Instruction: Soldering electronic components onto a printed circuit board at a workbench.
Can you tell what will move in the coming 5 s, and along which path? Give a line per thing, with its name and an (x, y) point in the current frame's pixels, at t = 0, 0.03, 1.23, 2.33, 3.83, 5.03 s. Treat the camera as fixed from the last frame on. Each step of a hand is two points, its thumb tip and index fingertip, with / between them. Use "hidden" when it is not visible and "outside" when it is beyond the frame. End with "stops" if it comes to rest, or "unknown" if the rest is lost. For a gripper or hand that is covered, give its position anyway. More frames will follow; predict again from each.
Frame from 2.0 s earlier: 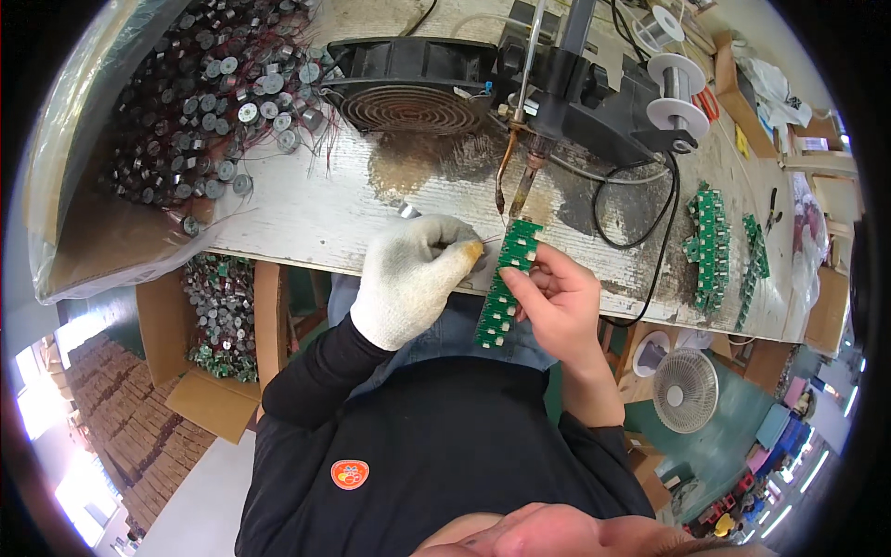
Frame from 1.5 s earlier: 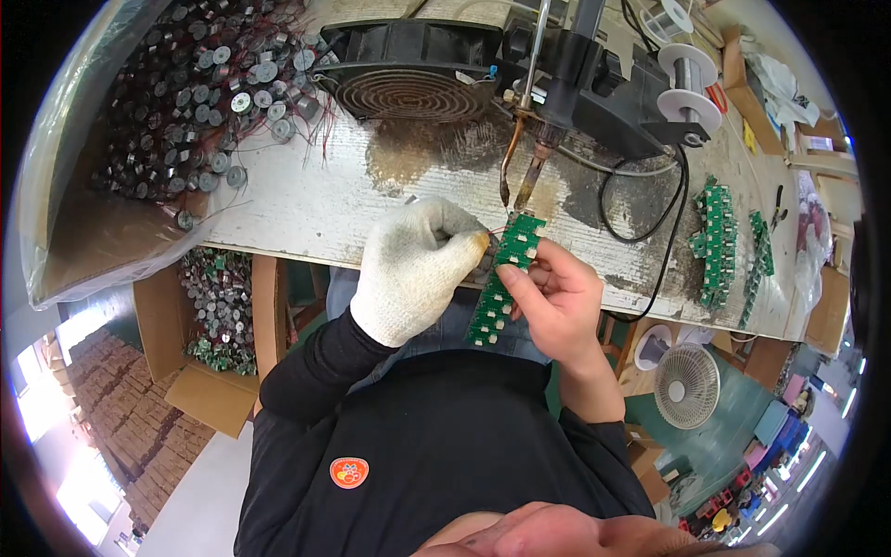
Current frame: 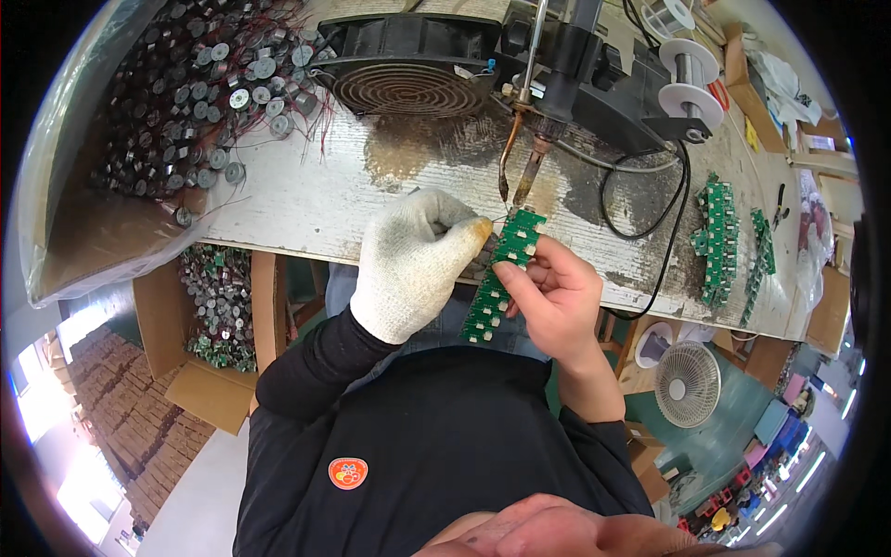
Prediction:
green circuit board strip: (504, 274) (504, 275) (533, 239) (524, 239) (512, 251) (511, 257)
small round wired motor: hidden hidden (276, 173) (407, 213) hidden hidden
left hand: (484, 222)/(475, 228) (484, 222)/(475, 227) (301, 160)/(281, 149) (403, 208)/(404, 187) (477, 219)/(484, 225) (491, 222)/(485, 230)
right hand: (499, 270)/(504, 247) (499, 271)/(503, 247) (523, 249)/(536, 200) (517, 260)/(532, 197) (499, 277)/(518, 217) (499, 283)/(518, 217)

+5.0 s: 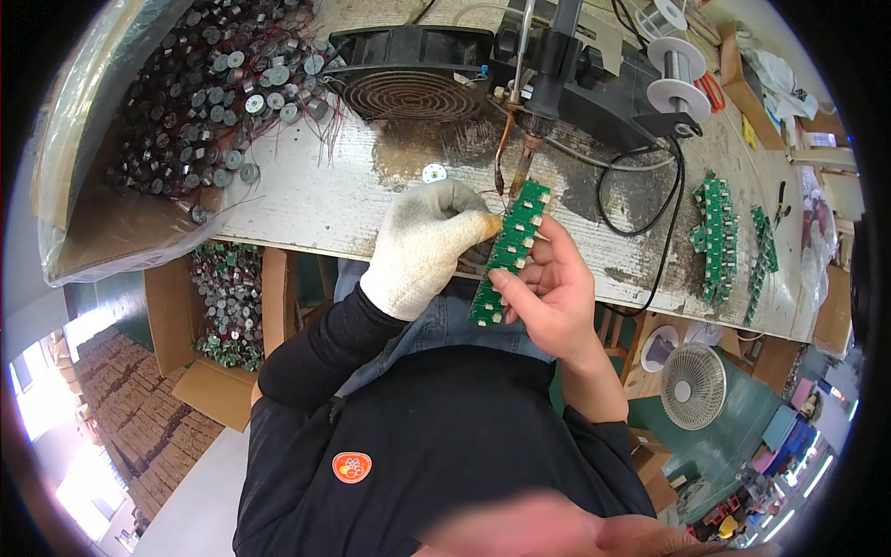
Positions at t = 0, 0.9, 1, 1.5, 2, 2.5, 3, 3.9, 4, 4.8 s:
green circuit board strip: (511, 252) (522, 245) (534, 235) (530, 223) (529, 224) (527, 225) (526, 225) (527, 225) (526, 222) (516, 229)
small round wired motor: hidden hidden hidden hidden (344, 136) (346, 136) (333, 170) (374, 206) stops
left hand: (491, 218)/(486, 227) (452, 245)/(439, 196) (436, 221)/(419, 170) (344, 146)/(320, 158) (365, 239)/(337, 241) (335, 189)/(359, 165) (266, 163)/(283, 142) (201, 148)/(211, 132) (240, 147)/(248, 130) (465, 229)/(461, 220)
right hand: (499, 277)/(518, 214) (510, 271)/(533, 208) (525, 250)/(552, 197) (522, 240)/(546, 187) (522, 242)/(544, 190) (521, 241)/(543, 189) (521, 241)/(541, 188) (518, 243)/(540, 189) (520, 244)/(542, 188) (506, 262)/(537, 194)

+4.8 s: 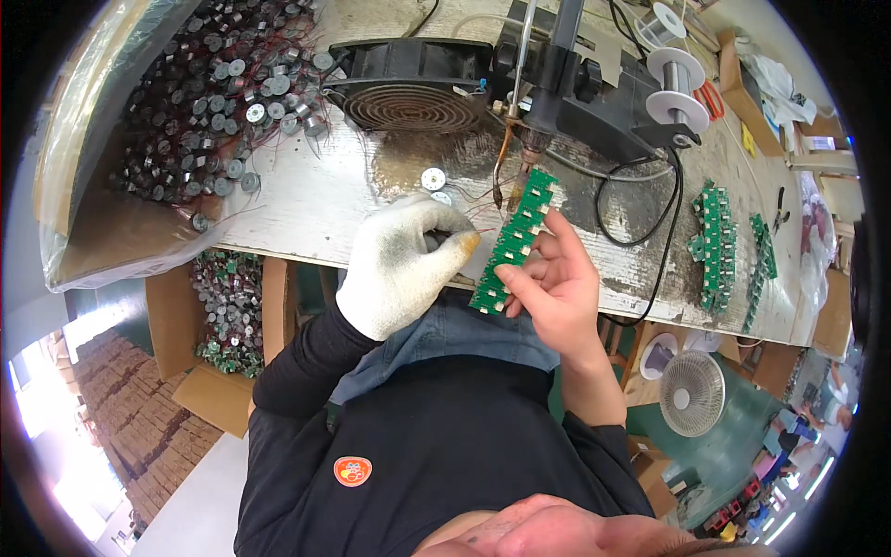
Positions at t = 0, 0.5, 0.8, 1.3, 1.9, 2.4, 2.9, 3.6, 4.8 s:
left hand: (464, 241)/(460, 232) (474, 241)/(470, 238) (474, 239)/(470, 238) (473, 236)/(470, 231) (476, 239)/(474, 239) (477, 233)/(475, 235) (477, 237)/(471, 244) (480, 226)/(476, 231) (382, 269)/(393, 238)

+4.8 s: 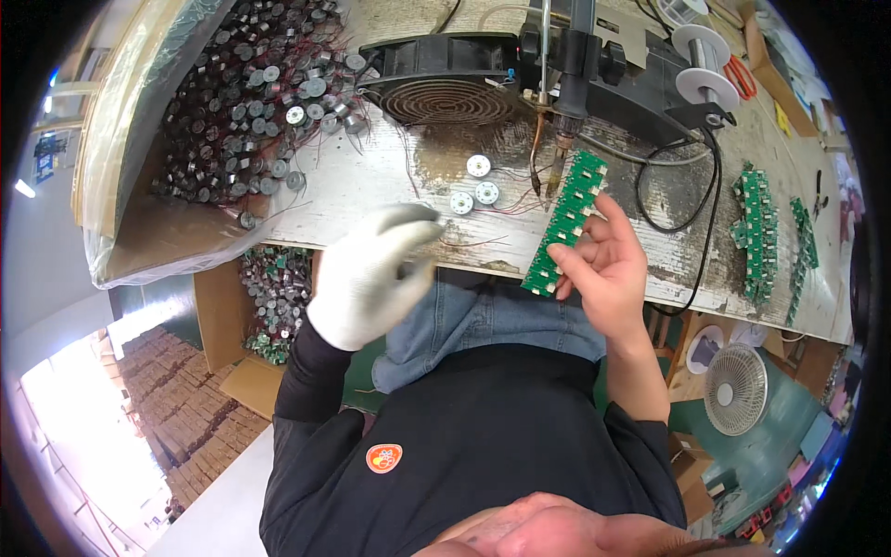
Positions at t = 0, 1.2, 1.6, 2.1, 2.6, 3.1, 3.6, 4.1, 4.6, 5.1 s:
green circuit board strip: (565, 223) (561, 217) (560, 215) (562, 208) (557, 212) (559, 215) (559, 213) (556, 221) (565, 213) (618, 184)
small round wired motor: (477, 166) (477, 166) (477, 166) (477, 166) (477, 166) (477, 166) (477, 166) (477, 166) (477, 166) (587, 148)
small round wired motor: (486, 192) (486, 192) (486, 192) (486, 192) (486, 192) (486, 192) (486, 192) (486, 192) (486, 192) (605, 178)
small round wired motor: (461, 202) (461, 202) (461, 202) (461, 202) (461, 202) (461, 202) (461, 202) (461, 202) (461, 202) (555, 172)
small round wired motor: (439, 223) (475, 239) hidden hidden hidden hidden hidden hidden hidden (536, 207)
left hand: (424, 259)/(433, 228) (510, 236)/(505, 222) (524, 229)/(519, 226) (522, 225)/(515, 222) (522, 227)/(515, 226) (525, 221)/(515, 224) (524, 216)/(514, 221) (521, 224)/(511, 227) (469, 216)/(471, 200) (389, 169)/(407, 146)
right hand: (560, 254)/(587, 189) (545, 271)/(585, 185) (545, 271)/(584, 185) (544, 265)/(587, 179) (541, 271)/(584, 184) (541, 273)/(584, 185) (541, 272)/(585, 183) (538, 276)/(580, 190) (553, 261)/(591, 185) (591, 223)/(642, 175)

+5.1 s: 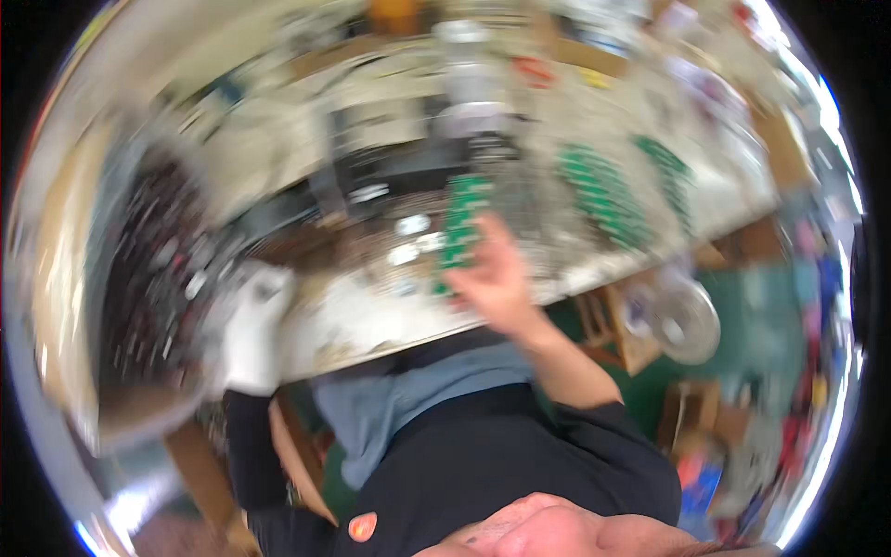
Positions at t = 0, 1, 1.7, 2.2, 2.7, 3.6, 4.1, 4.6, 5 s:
green circuit board strip: (461, 234) (469, 237) (427, 275) (422, 271) stops
left hand: (285, 305)/(290, 282) (233, 310)/(244, 298) (375, 310)/(383, 308) (393, 309)/(396, 315) (390, 307)/(390, 309) (388, 305)/(391, 308) (382, 299)/(387, 305) stops
right hand: (451, 277)/(480, 214) (446, 282)/(470, 220) (431, 325)/(437, 245) (424, 323)/(433, 240) stops

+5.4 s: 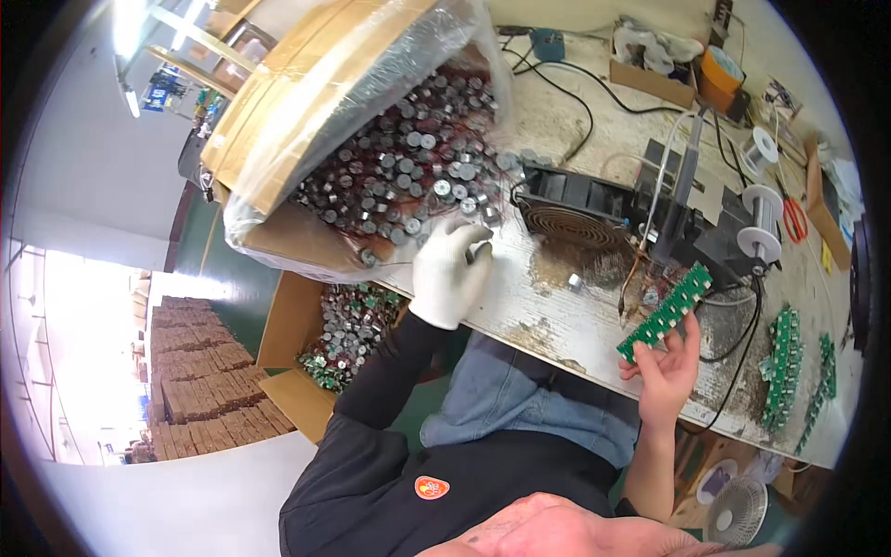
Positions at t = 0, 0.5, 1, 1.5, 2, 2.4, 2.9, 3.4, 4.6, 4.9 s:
green circuit board strip: (665, 312) (662, 308) (664, 307) (656, 305) (650, 306) (652, 301) (653, 300) (650, 304) (650, 303) (662, 299)
small round wired motor: hidden hidden hidden (550, 341) hidden hidden hidden hidden hidden (566, 291)
left hand: (485, 249)/(484, 233) (486, 246)/(472, 239) (471, 248)/(463, 240) (563, 310)/(566, 309) (598, 331)/(594, 339) (594, 330)/(590, 333) (597, 328)/(592, 331) (598, 325)/(593, 331) (582, 325)/(576, 316) (483, 232)/(481, 214)
right hand: (641, 346)/(682, 305) (638, 342)/(675, 301) (640, 343)/(674, 302) (627, 351)/(669, 300) (618, 351)/(662, 300) (619, 346)/(665, 296) (618, 348)/(664, 295) (617, 351)/(663, 297) (619, 349)/(662, 299) (635, 339)/(674, 296)

